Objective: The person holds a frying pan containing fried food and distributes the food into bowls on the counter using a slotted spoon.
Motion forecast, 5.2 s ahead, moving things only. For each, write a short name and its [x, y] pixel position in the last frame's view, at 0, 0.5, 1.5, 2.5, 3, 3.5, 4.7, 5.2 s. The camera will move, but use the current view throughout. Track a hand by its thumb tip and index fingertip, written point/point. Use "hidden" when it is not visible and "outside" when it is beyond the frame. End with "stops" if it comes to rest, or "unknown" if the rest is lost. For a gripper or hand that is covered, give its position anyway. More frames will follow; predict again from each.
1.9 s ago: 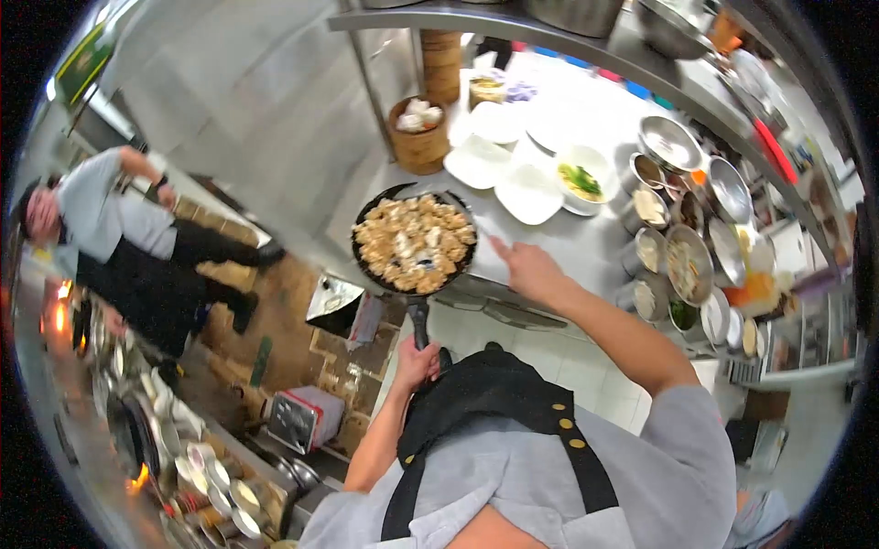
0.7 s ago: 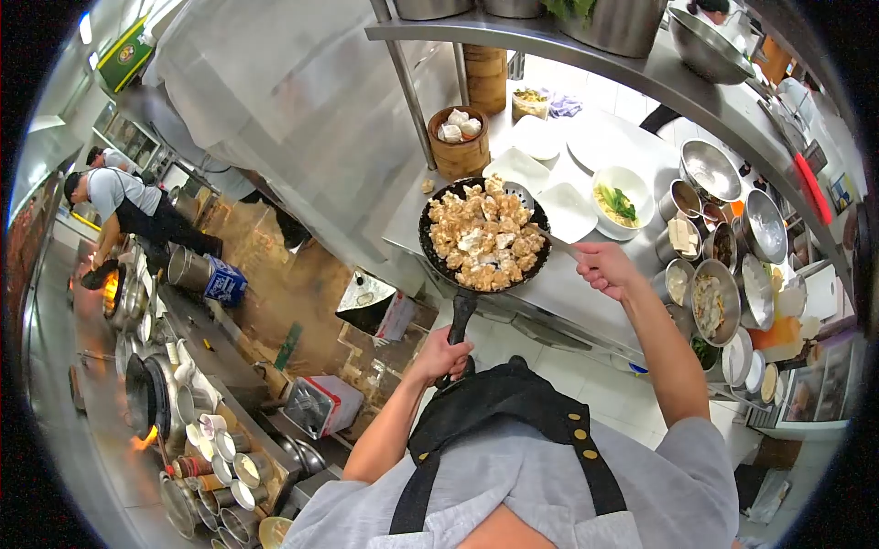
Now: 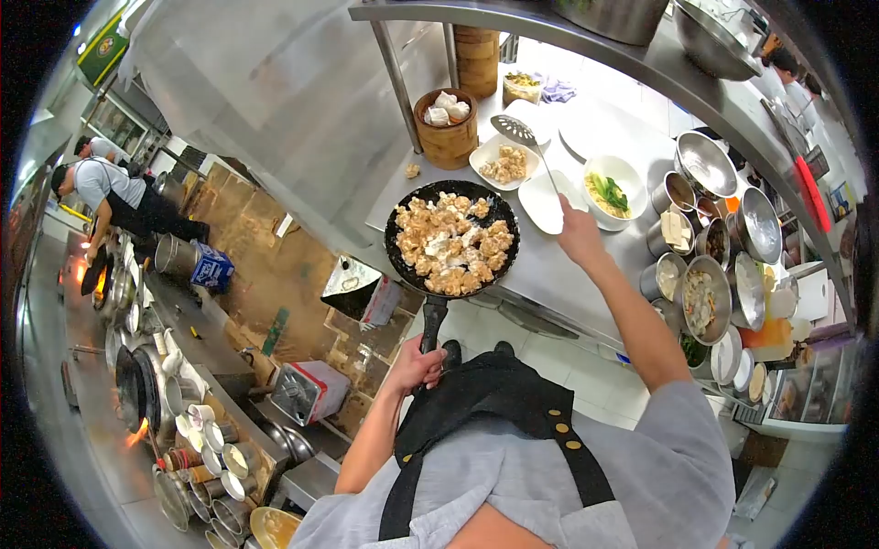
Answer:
black frying pan: [452, 239] [462, 232] [486, 228] [501, 229] [505, 234] [467, 240] [506, 215] [510, 211]
metal slotted spoon: [514, 130] [489, 184] [502, 200] [485, 196] [534, 179] [573, 172] [511, 188] [508, 180]
left hand: [447, 349]/[437, 348] [447, 346]/[437, 346] [464, 341]/[453, 341] [479, 340]/[470, 337] [482, 343]/[470, 342] [456, 351]/[447, 349] [484, 328]/[477, 323] [483, 327]/[472, 322]
right hand: [565, 224]/[560, 193] [556, 264]/[549, 231] [603, 300]/[589, 268] [567, 256]/[556, 240] [607, 260]/[599, 242] [602, 267]/[605, 242] [572, 261]/[565, 246] [595, 255]/[582, 236]

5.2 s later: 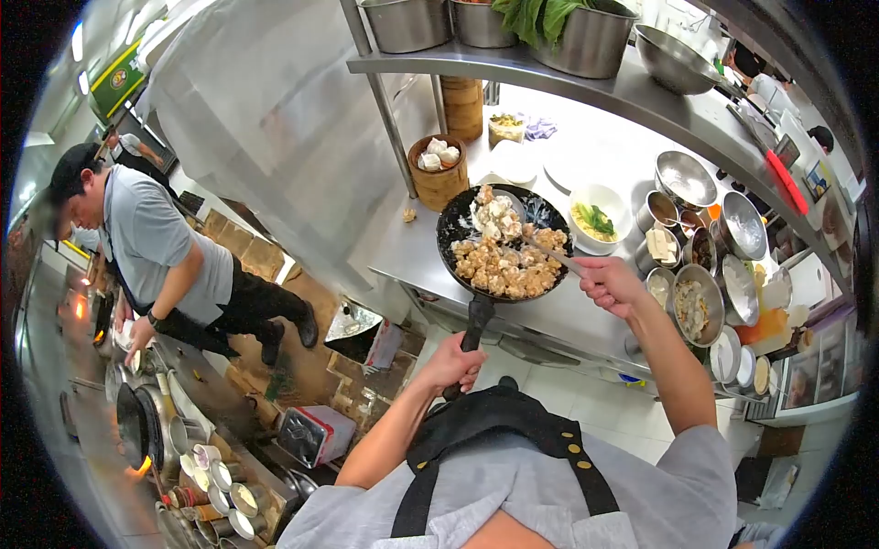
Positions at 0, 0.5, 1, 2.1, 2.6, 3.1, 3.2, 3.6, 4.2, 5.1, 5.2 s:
black frying pan: [504, 243] [491, 248] [458, 260] [476, 257] [461, 264] [442, 270] [439, 271] [441, 266] [447, 257] [447, 261] [443, 271]
metal slotted spoon: [500, 215] [523, 149] [503, 134] [444, 251] [434, 237] [498, 176] [497, 173] [490, 177] [445, 236] [457, 254] [442, 240]
left hand: [488, 352]/[477, 348] [486, 356]/[475, 357] [462, 367]/[453, 370] [462, 358]/[455, 355] [452, 371]/[442, 371] [443, 372]/[432, 373] [441, 371]/[432, 371] [438, 364]/[431, 363] [420, 364]/[411, 362] [434, 369]/[426, 367] [437, 378]/[428, 377]
right hand: [585, 275]/[572, 259] [562, 190]/[556, 186] [570, 215]/[561, 189] [541, 295]/[524, 279] [540, 281]/[524, 272] [543, 237]/[536, 218] [546, 234]/[540, 214] [549, 238]/[540, 220] [560, 258]/[543, 241] [572, 308]/[547, 284] [552, 299]/[529, 276]

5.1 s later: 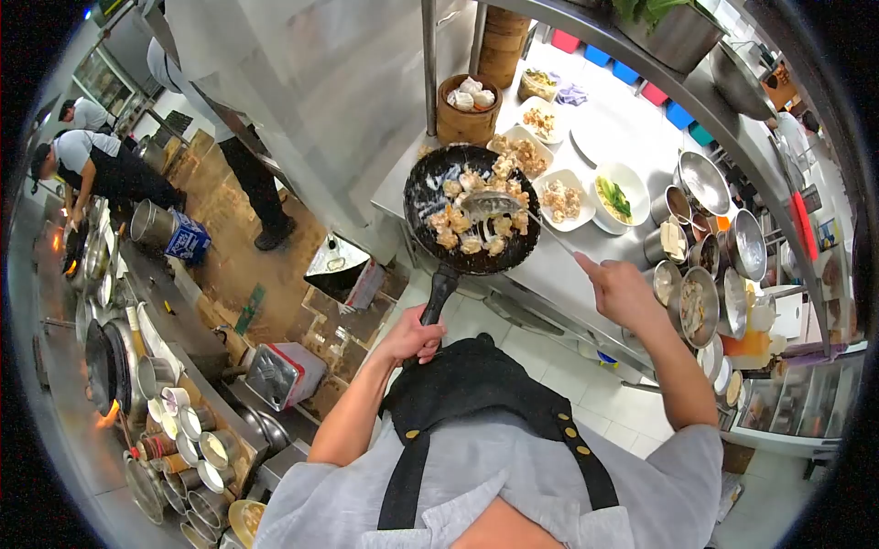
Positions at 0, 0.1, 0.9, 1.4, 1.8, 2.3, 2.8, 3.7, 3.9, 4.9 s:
black frying pan: [471, 210] [462, 219] [464, 216] [464, 216] [464, 216] [464, 216] [466, 217] [489, 202] [489, 202] [471, 186]
metal slotted spoon: [492, 205] [477, 187] [480, 177] [490, 171] [486, 174] [497, 178] [464, 190] [507, 183] [514, 198] [515, 212]
left hand: [446, 327]/[437, 324] [445, 336]/[436, 334] [421, 139]/[424, 125] [420, 277]/[404, 269] [395, 225]/[390, 221] [423, 153]/[430, 139] [454, 309]/[457, 321] [488, 303]/[472, 312] [488, 303]/[471, 312] [496, 300]/[485, 311]
right hand: [603, 286]/[583, 256] [584, 272]/[565, 243] [547, 266]/[536, 236] [554, 267]/[544, 236] [554, 261]/[544, 233] [552, 273]/[547, 243] [550, 281]/[539, 248] [591, 286]/[583, 256] [607, 307]/[597, 277] [579, 295]/[576, 266]

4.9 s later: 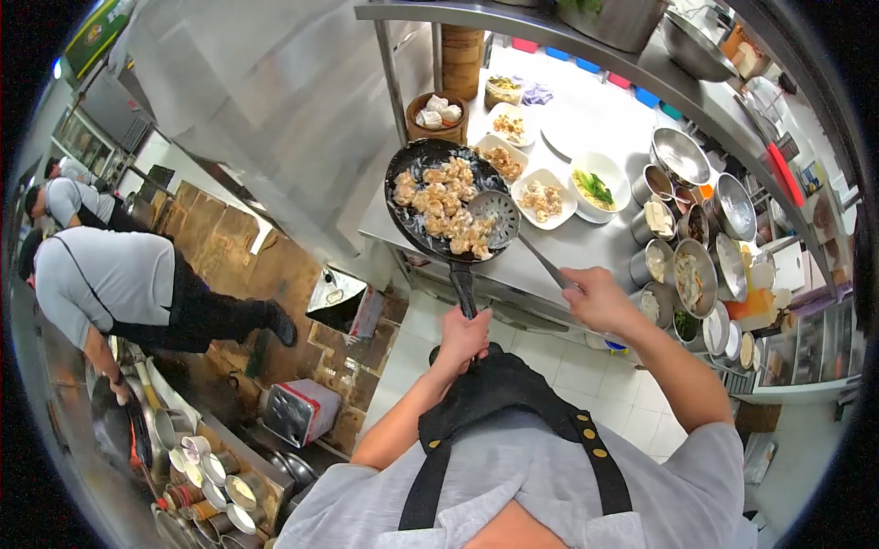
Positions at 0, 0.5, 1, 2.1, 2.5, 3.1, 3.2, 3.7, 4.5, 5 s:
black frying pan: [449, 200] [456, 227] [461, 229] [462, 230] [465, 230] [453, 215] [453, 213] [459, 228] [438, 241] [441, 243]
metal slotted spoon: [493, 218] [431, 240] [458, 219] [551, 181] [561, 155] [487, 168] [487, 180] [458, 208] [548, 107] [524, 99]
left hand: [489, 307]/[480, 319] [481, 336]/[470, 344] [479, 344]/[466, 351] [469, 343]/[458, 351] [470, 344]/[458, 349] [471, 331]/[460, 339] [473, 328]/[462, 336] [477, 346]/[467, 354] [466, 348]/[458, 356] [470, 349]/[461, 358]
right hand: [569, 288]/[561, 260] [539, 298]/[523, 286] [562, 301]/[547, 283] [591, 272]/[591, 246] [608, 274]/[605, 250] [563, 259]/[553, 228] [563, 267]/[555, 238] [537, 277]/[524, 260] [574, 158]/[572, 147] [559, 159]/[554, 140]

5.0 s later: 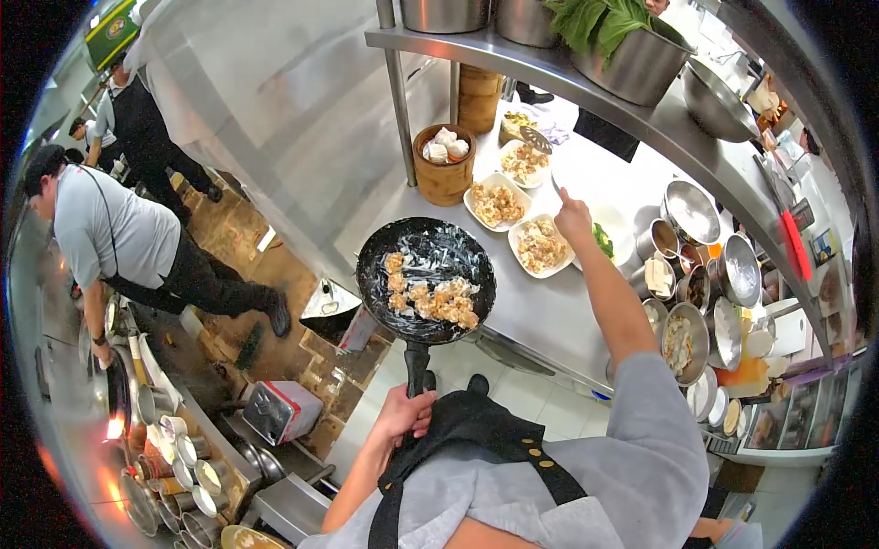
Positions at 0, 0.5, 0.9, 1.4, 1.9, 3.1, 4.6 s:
black frying pan: [426, 280] [426, 271] [439, 263] [450, 266] [446, 269] [445, 278] [458, 276]
metal slotted spoon: [536, 139] [477, 165] [413, 255] [487, 174] [529, 143] [457, 241] [465, 271]
left hand: [436, 389]/[425, 396] [437, 382]/[426, 389] [458, 368]/[445, 377] [455, 379]/[442, 388] [453, 383]/[441, 392] [451, 385]/[438, 391] [456, 378]/[444, 384]
right hand: [564, 206]/[562, 185] [568, 251]/[561, 229] [493, 338]/[485, 315] [555, 254]/[548, 234] [562, 215]/[560, 208] [540, 326]/[532, 302] [538, 352]/[532, 327]

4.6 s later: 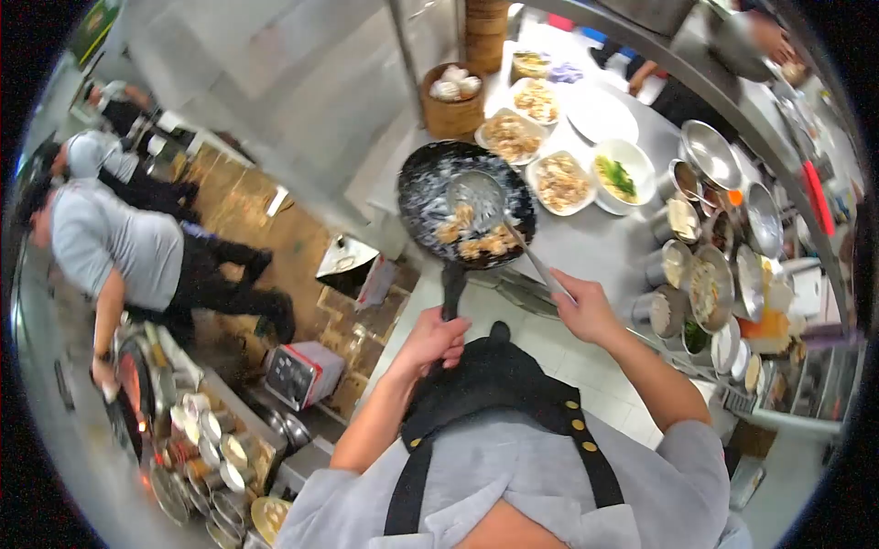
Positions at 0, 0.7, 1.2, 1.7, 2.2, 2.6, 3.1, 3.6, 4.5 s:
black frying pan: [467, 205] [475, 218] [471, 220] [471, 225] [470, 220] [467, 191] [481, 201] [480, 192] [473, 198]
metal slotted spoon: [475, 200] [553, 158] [571, 154] [564, 151] [560, 147] [498, 206] [496, 174] [497, 203] [513, 137]
left hand: [470, 318]/[457, 325] [469, 338]/[457, 342] [465, 338]/[451, 344] [462, 339]/[449, 345] [463, 338]/[449, 344] [477, 311]/[464, 318] [469, 325]/[458, 329] [470, 315]/[458, 319] [479, 313]/[465, 321]
right hand: [558, 288]/[551, 260] [604, 264]/[602, 243] [614, 264]/[614, 239] [604, 264]/[607, 235] [615, 269]/[614, 240] [575, 292]/[570, 268] [590, 268]/[580, 234] [600, 286]/[587, 265] [587, 238]/[584, 214]

